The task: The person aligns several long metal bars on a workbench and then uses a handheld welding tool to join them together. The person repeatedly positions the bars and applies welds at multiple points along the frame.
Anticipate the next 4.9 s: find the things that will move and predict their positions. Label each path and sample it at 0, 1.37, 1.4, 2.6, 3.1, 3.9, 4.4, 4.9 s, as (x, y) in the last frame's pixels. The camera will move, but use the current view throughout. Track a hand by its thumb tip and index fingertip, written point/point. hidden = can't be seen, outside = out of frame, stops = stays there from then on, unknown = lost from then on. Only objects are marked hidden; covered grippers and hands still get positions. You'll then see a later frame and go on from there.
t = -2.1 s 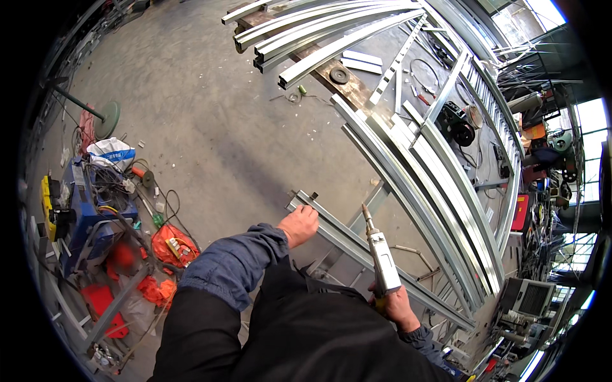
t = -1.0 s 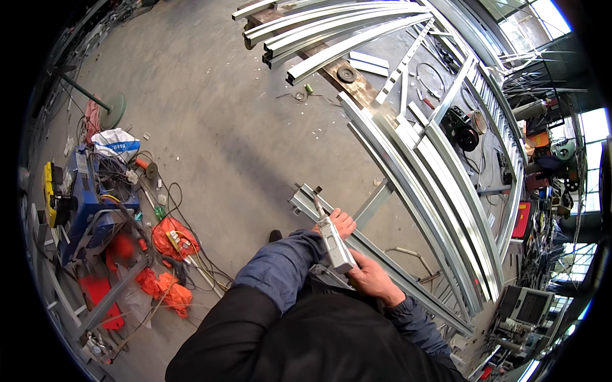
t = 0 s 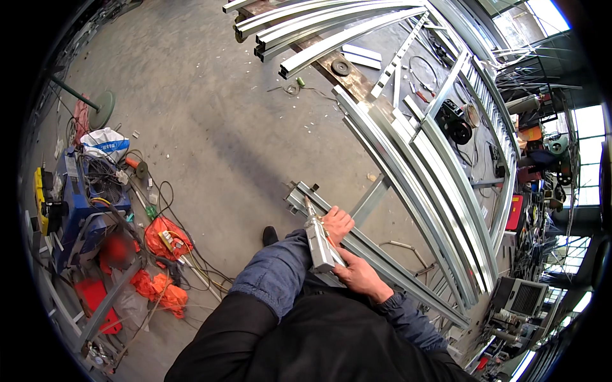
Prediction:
silver handheld welding gun: (319, 245) (322, 247) (322, 247) (340, 253) (372, 216) (351, 199) stops
left hand: (342, 242)/(348, 224) (343, 239)/(347, 223) (343, 237)/(347, 222) (345, 235)/(350, 219) (342, 253)/(347, 239) (343, 250)/(355, 233) stops
right hand: (331, 265)/(330, 250) (334, 266)/(333, 251) (333, 266)/(333, 252) (354, 275)/(349, 256) (392, 229)/(382, 239) (368, 207)/(357, 221) stops

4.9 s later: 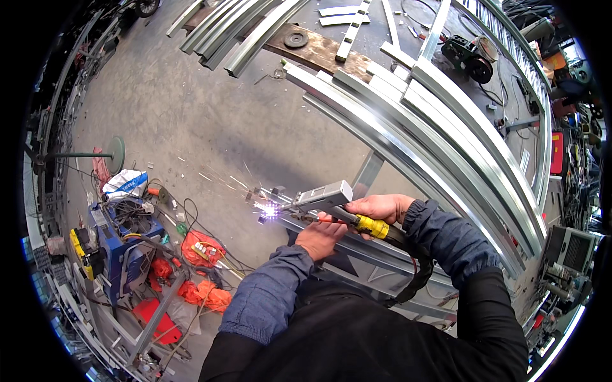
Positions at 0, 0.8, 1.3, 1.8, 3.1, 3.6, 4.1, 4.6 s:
silver handheld welding gun: (323, 198) (325, 201) (404, 218) (401, 289) (389, 307) (382, 307) (372, 305) (354, 299)
left hand: (334, 249)/(344, 226) (336, 249)/(344, 225) (333, 247)/(344, 222) (334, 243)/(342, 220) outside unknown
right hand: (344, 205)/(337, 222) (347, 208)/(341, 225) (423, 240)/(389, 254) (405, 312)/(399, 292) (389, 328)/(388, 313) (385, 328)/(383, 314) (377, 326)/(379, 306) (361, 322)/(369, 299)

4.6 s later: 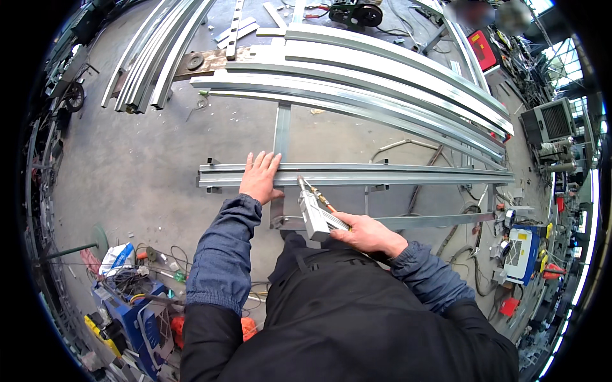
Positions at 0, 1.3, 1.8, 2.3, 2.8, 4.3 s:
silver handheld welding gun: (314, 216) (406, 206) (408, 204) (409, 203) stops
left hand: (282, 194)/(278, 154) (362, 189)/(354, 165) stops
right hand: (332, 234)/(333, 213) (425, 217)/(415, 203) (426, 215)/(416, 203) (427, 214)/(416, 203) stops

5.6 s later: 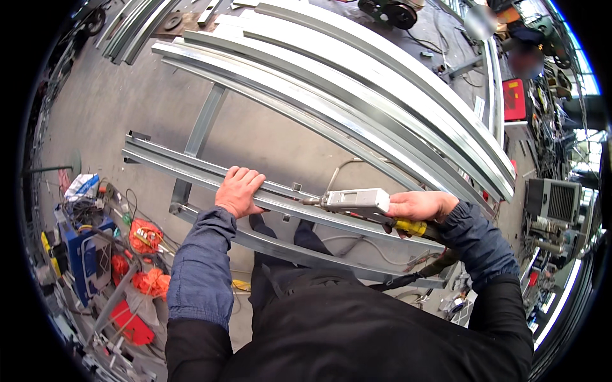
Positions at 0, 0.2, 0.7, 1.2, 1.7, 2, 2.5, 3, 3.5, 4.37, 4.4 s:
silver handheld welding gun: (357, 202) (348, 193) (344, 192) (342, 192) (344, 193) (345, 194) (347, 195) (395, 244) (409, 330) (446, 287) (444, 286)
left hand: (263, 207)/(264, 178) (264, 208)/(264, 179) (264, 209)/(266, 179) (261, 210)/(263, 180) (260, 209)/(262, 180) (261, 208)/(262, 180) (260, 207)/(261, 179) (264, 205)/(262, 178) (303, 218)/(314, 186) (401, 243)/(416, 229) (400, 243)/(416, 230)
right hand: (380, 208)/(372, 219) (371, 198)/(363, 209) (366, 195)/(362, 208) (364, 195)/(359, 209) (366, 197)/(364, 210) (366, 199)/(361, 210) (369, 201)/(363, 213) (410, 263)/(399, 266) (411, 345)/(412, 329) (449, 302)/(450, 285) (448, 302)/(449, 285)

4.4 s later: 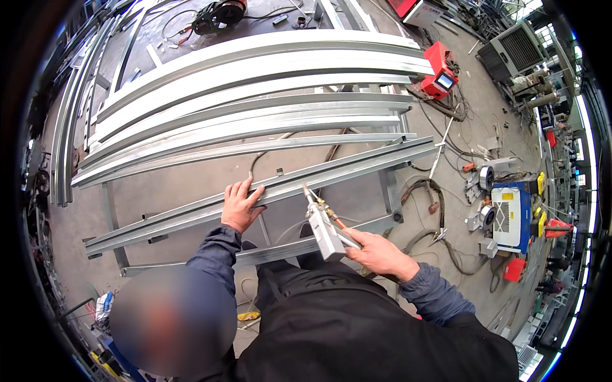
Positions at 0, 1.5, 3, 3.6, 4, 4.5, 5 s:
silver handheld welding gun: (325, 233) (303, 226) hidden (307, 226) (328, 233) (376, 171) (327, 148)
left hand: (263, 209)/(263, 187) (263, 209)/(266, 190) (262, 210)/(256, 182) (262, 210)/(256, 181) (264, 209)/(254, 176) (271, 206)/(254, 183) (267, 207)/(252, 184)
right hand: (345, 252)/(340, 227) (327, 240)/(324, 221) unknown

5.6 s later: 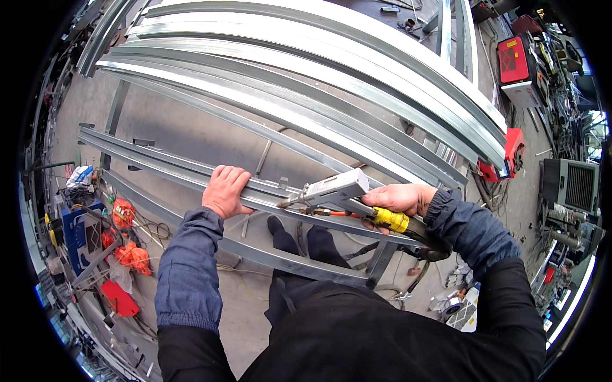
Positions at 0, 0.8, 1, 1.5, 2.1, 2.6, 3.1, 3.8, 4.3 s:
silver handheld welding gun: (337, 189) (339, 191) (340, 191) (342, 193) (345, 195) (347, 201) (394, 287) (436, 294) (451, 287)
left hand: (250, 205)/(248, 176) (249, 207)/(248, 176) (249, 207)/(249, 176) (248, 207)/(248, 176) (249, 207)/(248, 175) (250, 205)/(248, 175) (253, 204)/(248, 175) (394, 243)/(405, 213) (427, 249)/(443, 224)
right hand: (359, 196)/(355, 214) (361, 197)/(353, 217) (362, 198)/(355, 217) (364, 202)/(360, 217) (368, 204)/(359, 219) (369, 211)/(365, 223) (398, 306)/(388, 286) (440, 311)/(443, 292) (455, 302)/(456, 285)

